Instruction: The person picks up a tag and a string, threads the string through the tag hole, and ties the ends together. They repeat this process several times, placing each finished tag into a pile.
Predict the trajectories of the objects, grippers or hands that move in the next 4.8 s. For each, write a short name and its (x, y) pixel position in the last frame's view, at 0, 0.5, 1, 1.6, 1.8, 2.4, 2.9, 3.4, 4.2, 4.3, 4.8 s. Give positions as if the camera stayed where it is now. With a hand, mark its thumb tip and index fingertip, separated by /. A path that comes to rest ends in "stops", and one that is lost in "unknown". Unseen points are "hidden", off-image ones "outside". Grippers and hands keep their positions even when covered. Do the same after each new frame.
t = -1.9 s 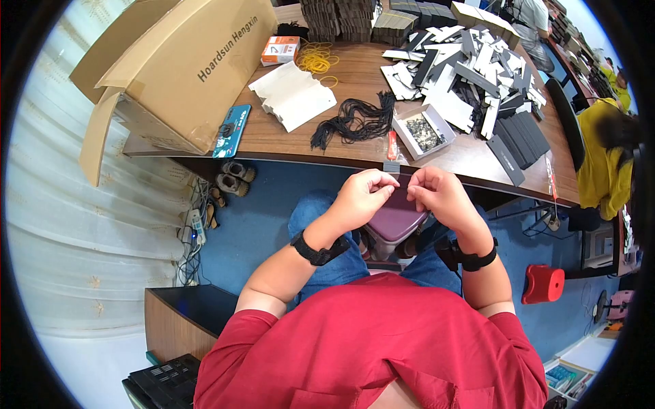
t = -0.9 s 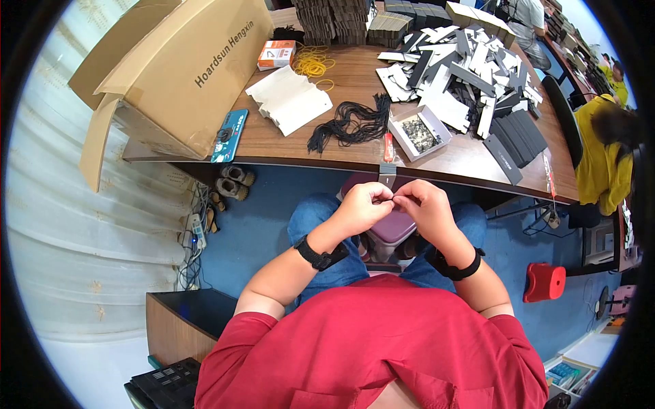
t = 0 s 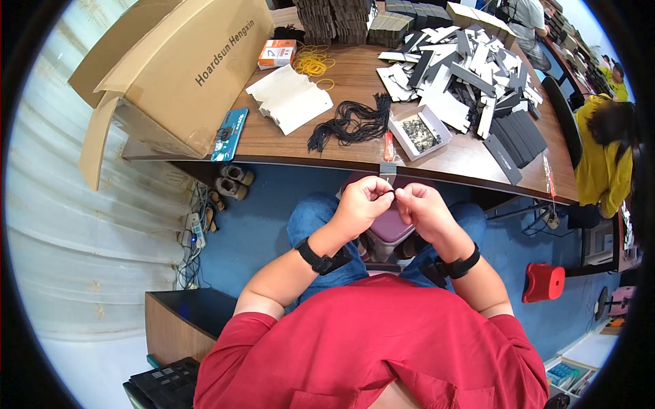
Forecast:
black string: (394, 191) (394, 193) (394, 187) (395, 188) (393, 188) (401, 190) (410, 200) (410, 200) (405, 198) (407, 197) (403, 193)
left hand: (392, 195)/(393, 191) (394, 194)/(394, 193) (389, 186)/(389, 188) (388, 186)/(389, 189) (389, 185)/(389, 189) (394, 190)/(397, 190) (402, 197)/(406, 200) (400, 201)/(406, 203) (399, 197)/(402, 198) stops
right hand: (399, 192)/(401, 202) (395, 199)/(400, 194) (400, 197)/(400, 189) (400, 194)/(403, 190) (399, 194)/(401, 189) (407, 191)/(412, 189) (415, 197)/(415, 199) (422, 194)/(416, 193) (412, 207)/(412, 198) (413, 204)/(414, 198) (408, 200)/(410, 189)

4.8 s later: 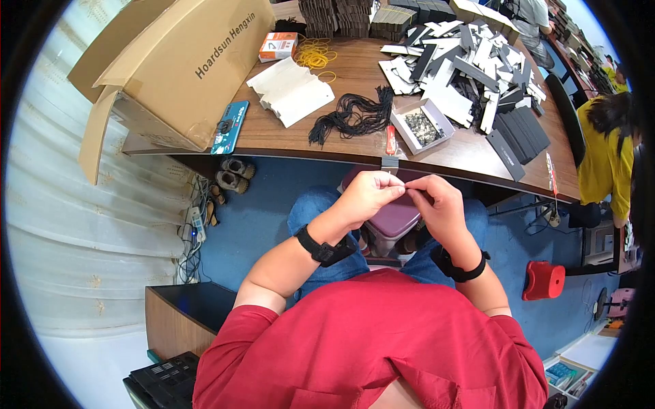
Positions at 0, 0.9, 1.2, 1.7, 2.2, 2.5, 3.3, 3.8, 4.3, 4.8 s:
gray paper tag: (390, 171) (390, 171) (390, 171) (390, 171) (390, 171) (378, 177) (375, 181) (383, 182) (380, 199) (380, 204)
black string: (405, 187) (395, 202) (393, 185) (396, 180) (391, 184) (389, 182) (385, 186) (388, 191) stops
left hand: (402, 187)/(405, 190) (387, 201)/(385, 196) (378, 174)/(379, 173) (388, 186)/(394, 187) (387, 191)/(394, 191) (387, 191)/(394, 191) (382, 196)/(387, 201) (383, 197)/(387, 202) (379, 206)/(384, 209) (366, 202)/(370, 206)
right hand: (410, 194)/(412, 183) (401, 199)/(404, 197) (409, 180)/(408, 183) (405, 188)/(404, 170) (397, 184)/(395, 170) (394, 181)/(396, 174) (394, 183)/(397, 169) (394, 181)/(396, 172) (387, 184)/(388, 183) (414, 177)/(412, 180)

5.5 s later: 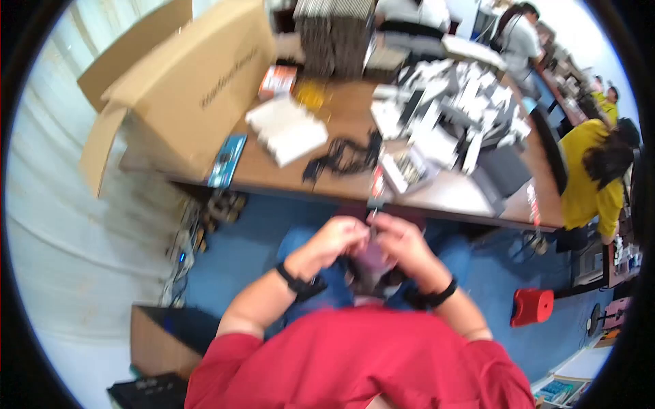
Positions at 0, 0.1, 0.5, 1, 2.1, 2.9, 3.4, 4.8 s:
gray paper tag: hidden hidden hidden (360, 273) (384, 266) (398, 229) (372, 258) (477, 199)
black string: (372, 230) (366, 230) (372, 241) (385, 248) (404, 262) (427, 217) (398, 257) (436, 185)
left hand: (366, 233)/(365, 239) (370, 232)/(374, 234) (365, 242)/(376, 244) (379, 257)/(389, 250) (390, 274)/(393, 270) (412, 235)/(414, 227) (385, 265)/(380, 258) (285, 161)/(282, 152)
right hand: (378, 240)/(372, 219) (369, 247)/(370, 224) (376, 243)/(377, 243) (387, 246)/(384, 246) (423, 225)/(422, 243) (465, 182)/(456, 188) (406, 233)/(406, 230) (445, 183)/(443, 177)

